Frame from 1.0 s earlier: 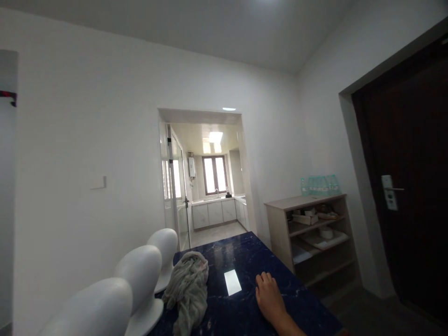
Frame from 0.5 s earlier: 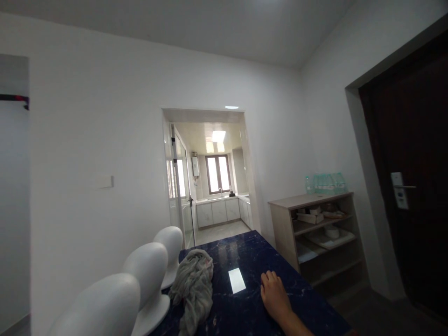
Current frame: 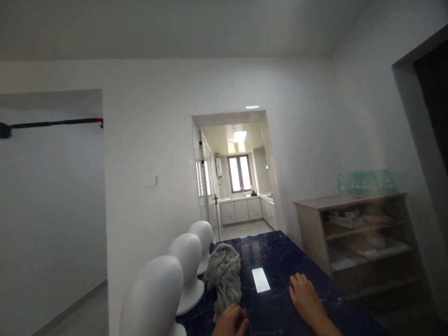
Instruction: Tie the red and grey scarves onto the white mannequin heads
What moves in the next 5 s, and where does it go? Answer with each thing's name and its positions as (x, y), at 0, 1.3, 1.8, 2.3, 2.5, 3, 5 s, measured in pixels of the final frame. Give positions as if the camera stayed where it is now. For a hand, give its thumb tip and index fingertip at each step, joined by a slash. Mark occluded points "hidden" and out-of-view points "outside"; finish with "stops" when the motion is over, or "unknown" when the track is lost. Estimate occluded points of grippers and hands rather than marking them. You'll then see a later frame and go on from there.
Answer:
white mannequin head: (154, 300) (154, 300) (154, 300) (217, 278) (243, 261) (249, 258) (244, 257)
grey scarf: (224, 273) (224, 273) (224, 273) (224, 273) (224, 273) (224, 273) (231, 324)
right hand: (293, 285)/(289, 286) (293, 286)/(289, 285) (294, 287)/(290, 286) (294, 287)/(290, 282) (295, 286)/(290, 282) (295, 287)/(290, 283) (258, 329)/(250, 321)

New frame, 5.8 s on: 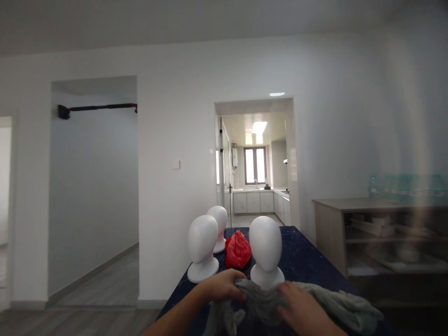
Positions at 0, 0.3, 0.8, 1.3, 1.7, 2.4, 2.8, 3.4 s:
grey scarf: (265, 303) (251, 292) (253, 313) (283, 304) (313, 300) (281, 290) (282, 289) (264, 261)
left hand: (243, 305)/(249, 292) (231, 313)/(239, 297) (204, 303)/(208, 304) (244, 319)/(254, 296) (296, 295)/(288, 255) (270, 284)/(273, 271) (278, 294)/(284, 268) (278, 227)/(283, 231)
right hand: (287, 313)/(275, 295) (262, 299)/(256, 298) (291, 321)/(283, 301) (354, 281)/(348, 285) (313, 260)/(306, 261) (301, 311)/(292, 304) (280, 281)/(274, 274) (248, 287)/(248, 277)

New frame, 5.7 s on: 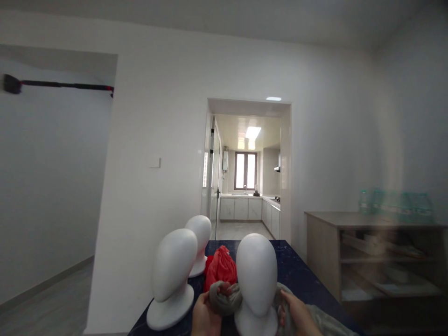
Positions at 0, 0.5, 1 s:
grey scarf: (225, 299) (257, 325) (256, 329)
right hand: (279, 290)/(279, 300) (268, 311)/(263, 301) (262, 313)/(258, 309)

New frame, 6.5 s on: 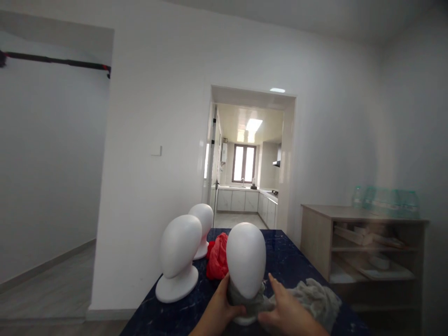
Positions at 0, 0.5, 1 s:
white mannequin head: (246, 261) (248, 261) (262, 256)
grey scarf: (256, 306) (300, 299) (254, 296)
left hand: (243, 314)/(238, 272) (235, 299)/(237, 270) (242, 294)/(240, 267)

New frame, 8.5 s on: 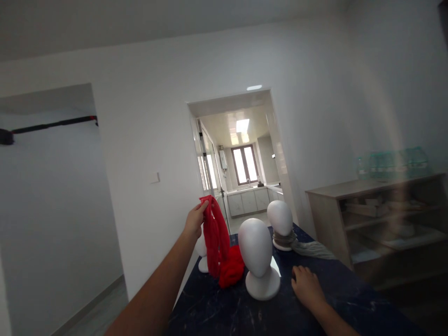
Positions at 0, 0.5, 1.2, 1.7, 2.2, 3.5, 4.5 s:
red scarf: (216, 235) hidden (206, 243) (219, 213) outside hidden (252, 244)
left hand: (210, 200)/(210, 206) (203, 212)/(200, 223) (214, 247)/(217, 241) (226, 229)/(229, 219) (237, 212)/(235, 216) (232, 231)/(229, 231) (205, 232)/(196, 240)
right hand: (296, 279)/(294, 276) (302, 251)/(299, 249) (258, 216)/(260, 218) (248, 211)/(247, 213) (231, 257)/(227, 245) (215, 308)/(212, 291) (297, 230)/(306, 241)

